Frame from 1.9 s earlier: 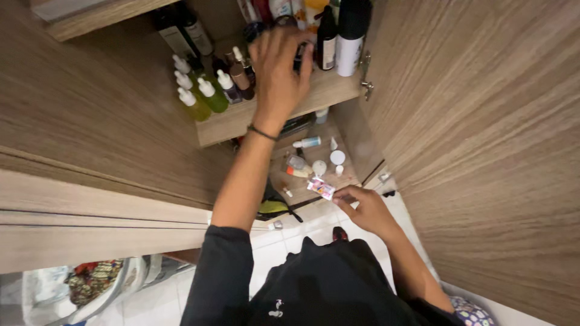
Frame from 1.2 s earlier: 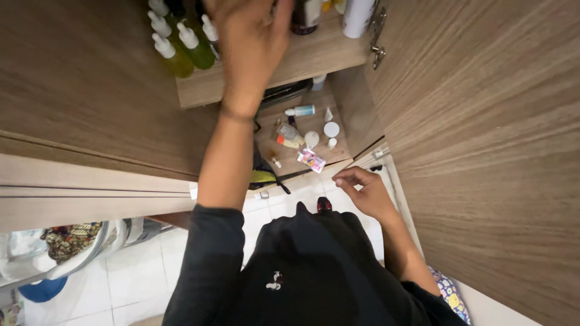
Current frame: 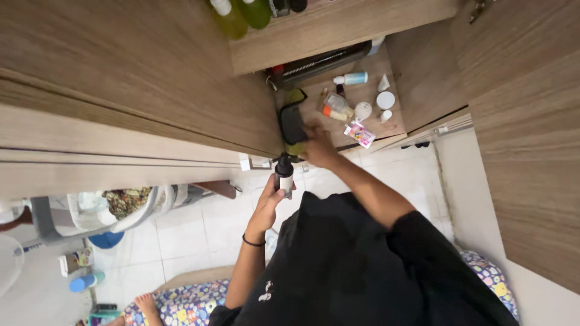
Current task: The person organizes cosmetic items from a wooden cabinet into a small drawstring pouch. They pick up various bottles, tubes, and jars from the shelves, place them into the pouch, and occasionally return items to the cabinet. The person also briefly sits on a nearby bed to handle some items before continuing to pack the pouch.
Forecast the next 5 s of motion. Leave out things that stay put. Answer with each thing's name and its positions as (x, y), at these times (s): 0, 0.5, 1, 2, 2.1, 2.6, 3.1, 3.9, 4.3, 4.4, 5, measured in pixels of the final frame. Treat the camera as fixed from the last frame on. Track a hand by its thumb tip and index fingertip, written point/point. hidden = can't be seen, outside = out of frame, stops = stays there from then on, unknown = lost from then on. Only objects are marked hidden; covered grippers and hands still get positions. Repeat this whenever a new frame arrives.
dark pump bottle with white label: (285, 177) (285, 166) (358, 203) (401, 219) (397, 222) (409, 256) (406, 261) (409, 243) (409, 226) (414, 224) (360, 211)
yellow and grey cloth: (293, 124) (319, 155) (390, 239) (455, 255) (449, 254) (481, 290) (374, 205) (412, 279) (412, 265) (417, 242) (368, 242)
left hand: (284, 191)/(289, 178) (293, 184)/(289, 160) (370, 220)/(368, 203) (389, 241)/(393, 220) (385, 244)/(390, 223) (391, 278)/(407, 259) (393, 294)/(400, 259) (440, 287)/(443, 257) (409, 219)/(416, 203) (424, 229)/(427, 212) (363, 233)/(364, 213)
right hand: (301, 155)/(298, 145) (324, 162)/(325, 154) (387, 211)/(384, 203) (443, 249)/(431, 244) (442, 251)/(426, 247) (441, 311)/(453, 273) (403, 253)/(411, 215) (423, 213)/(399, 219) (403, 255)/(418, 218) (400, 244)/(424, 213) (360, 234)/(344, 194)

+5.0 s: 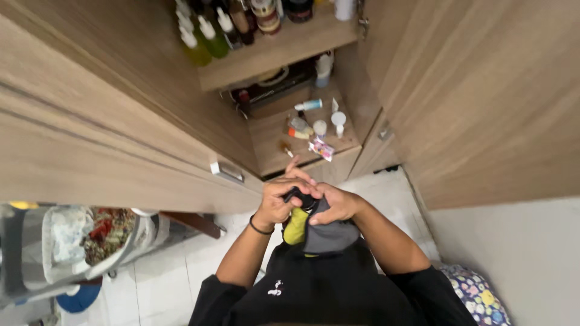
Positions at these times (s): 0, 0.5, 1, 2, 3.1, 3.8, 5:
dark pump bottle with white label: (306, 201) (261, 139) (241, 91) hidden outside hidden hidden
yellow and grey cloth: (319, 230) (280, 139) (286, 114) (258, 112) (266, 124) stops
left hand: (300, 203)/(304, 195) (264, 147)/(259, 130) (257, 114)/(257, 97) (251, 134)/(231, 104) (246, 72)/(218, 49) (242, 81)/(222, 49) (257, 76)/(231, 49)
right hand: (313, 224)/(300, 196) (278, 136)/(287, 116) (275, 105)/(279, 100) (252, 110)/(254, 107) outside outside outside

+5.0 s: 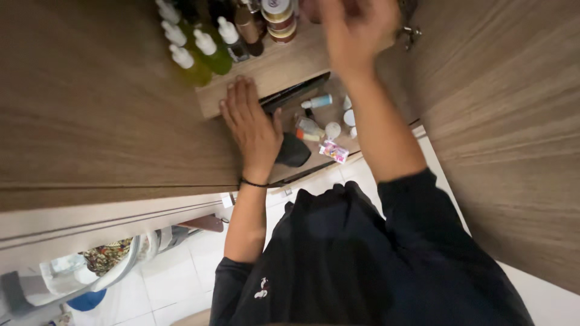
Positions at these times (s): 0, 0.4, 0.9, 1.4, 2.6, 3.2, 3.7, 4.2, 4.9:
yellow and grey cloth: (292, 150) (292, 150) (276, 143) (275, 151) (266, 149) stops
small amber dropper bottle: hidden hidden hidden (296, 160) (290, 150) (297, 153) (301, 153) hidden hidden
pink sachet: (333, 151) (333, 151) (333, 151) (333, 151) (333, 151) (333, 151) (325, 145) (305, 133) (305, 133)
left hand: (279, 110)/(248, 83) (309, 166)/(306, 143) (298, 171)/(291, 159) (280, 164)/(272, 155) (296, 154)/(287, 146) (304, 156)/(298, 146) (306, 160)/(298, 145) (327, 202)/(327, 179) (375, 261)/(384, 241)
right hand: (351, 20)/(358, 18) (351, 131)/(353, 126) (329, 143)/(329, 137) (303, 166)/(297, 147) (304, 159)/(304, 146) (315, 171)/(314, 163) (321, 177)/(322, 161) (338, 204)/(344, 193) (386, 279)/(393, 270)

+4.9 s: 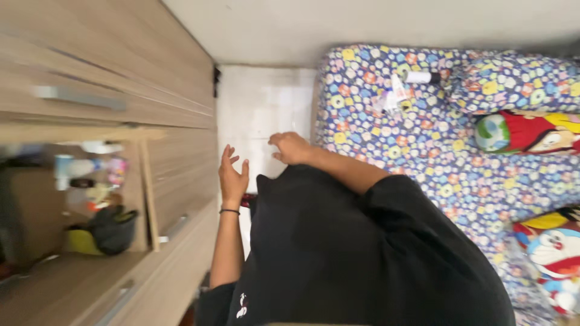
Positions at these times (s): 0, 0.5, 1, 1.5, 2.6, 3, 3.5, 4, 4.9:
white spray can with black cap: (422, 78) (422, 78) (422, 78) (422, 78) (434, 39) (385, 75) (339, 99) (242, 114) outside
white tube with orange print: (399, 88) (399, 88) (399, 88) (412, 37) (433, 43) (386, 81) (342, 98) (260, 106) (9, 124)
small white tube with blue cap: (391, 100) (391, 100) (391, 100) (397, 62) (430, 62) (384, 96) (349, 111) (271, 123) outside
clear glass bottle with black cap: hidden (390, 88) (390, 88) hidden (372, 82) (353, 89) (321, 115) (249, 149) (72, 194)
small bottle with purple cap: (380, 101) (380, 101) (380, 101) hidden (373, 68) (362, 76) (318, 93) (232, 127) outside
left hand: (247, 162)/(227, 146) (294, 145)/(285, 135) (347, 83)/(338, 72) (383, 81)/(373, 58) (374, 93)/(369, 76) (358, 99)/(354, 86) (329, 128)/(326, 113) (272, 156)/(252, 136) (111, 184)/(76, 179)
right hand: (275, 156)/(271, 143) (380, 106)/(382, 108) (409, 76)/(401, 77) (374, 59)/(390, 46) (406, 66)/(410, 55) (364, 98)/(362, 93) (333, 116)/(327, 104) (274, 132)/(260, 118) (102, 149)/(87, 131)

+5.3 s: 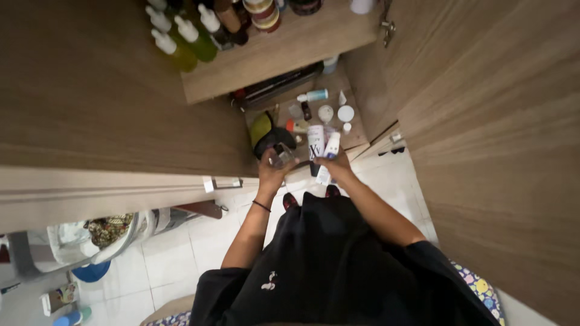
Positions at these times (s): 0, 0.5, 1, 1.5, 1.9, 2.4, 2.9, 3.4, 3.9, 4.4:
white spray can with black cap: (316, 149) (320, 104) (318, 95) stops
white tube with orange print: (333, 145) (334, 111) (328, 104) (329, 114) (333, 96) (332, 102) stops
small white tube with blue cap: (325, 171) (315, 128) (305, 128) stops
clear glass bottle with black cap: (282, 156) (284, 129) (278, 136) (279, 140) (279, 145) (284, 148) (296, 147) (300, 147) (313, 151) (325, 141)
small bottle with purple cap: hidden hidden hidden hidden hidden (268, 140) (284, 136) (290, 136) (304, 135) (304, 150)
small white-capped bottle: (347, 128) (347, 128) (347, 128) (347, 128) (347, 128) (347, 128) (330, 131) (339, 125) stops
left hand: (296, 161)/(279, 150) (299, 133)/(282, 120) (293, 141)/(277, 128) (295, 144)/(277, 133) (294, 150)/(278, 137) (298, 152)/(280, 139) (310, 153)/(295, 136) (314, 154)/(300, 136) (318, 162)/(316, 138) (307, 155)/(309, 135)
right hand: (315, 159)/(324, 143) (312, 116)/(328, 103) (305, 113)/(337, 97) (307, 148)/(307, 130) (308, 131)/(307, 116) (338, 125)/(344, 110) (339, 135)/(334, 121) (336, 133)/(342, 119) (316, 163)/(321, 146) (335, 145)/(335, 139)

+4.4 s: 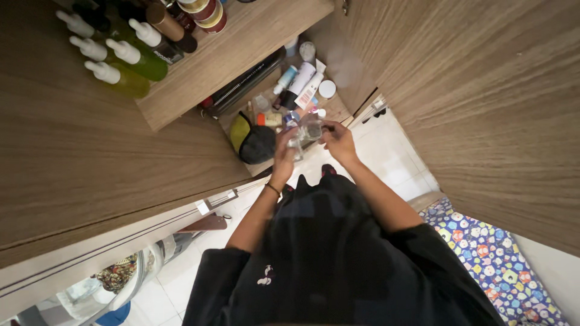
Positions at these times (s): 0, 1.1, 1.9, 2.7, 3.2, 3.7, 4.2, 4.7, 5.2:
white spray can with black cap: (297, 84) (297, 84) (297, 84) (297, 84) (297, 84) (297, 84) (300, 81) (293, 79) (252, 148)
clear glass bottle with black cap: (314, 129) (342, 141) (331, 108) (327, 103) stops
small bottle with purple cap: (295, 145) (313, 122) (308, 119) stops
left hand: (299, 148)/(296, 128) (318, 136)/(303, 107) (281, 165)/(266, 150) (280, 155)/(272, 143) (285, 161)/(276, 145) (269, 140)/(265, 130) (297, 107)/(286, 92) (294, 93)/(280, 79) (258, 172)/(233, 162)
right hand: (324, 131)/(323, 125) (349, 139)/(350, 133) (327, 114)/(333, 101) (331, 136)/(331, 132) (322, 136)/(320, 131) (310, 143)/(308, 138) (314, 140)/(313, 135) (324, 152)/(323, 149) (272, 156)/(276, 140)

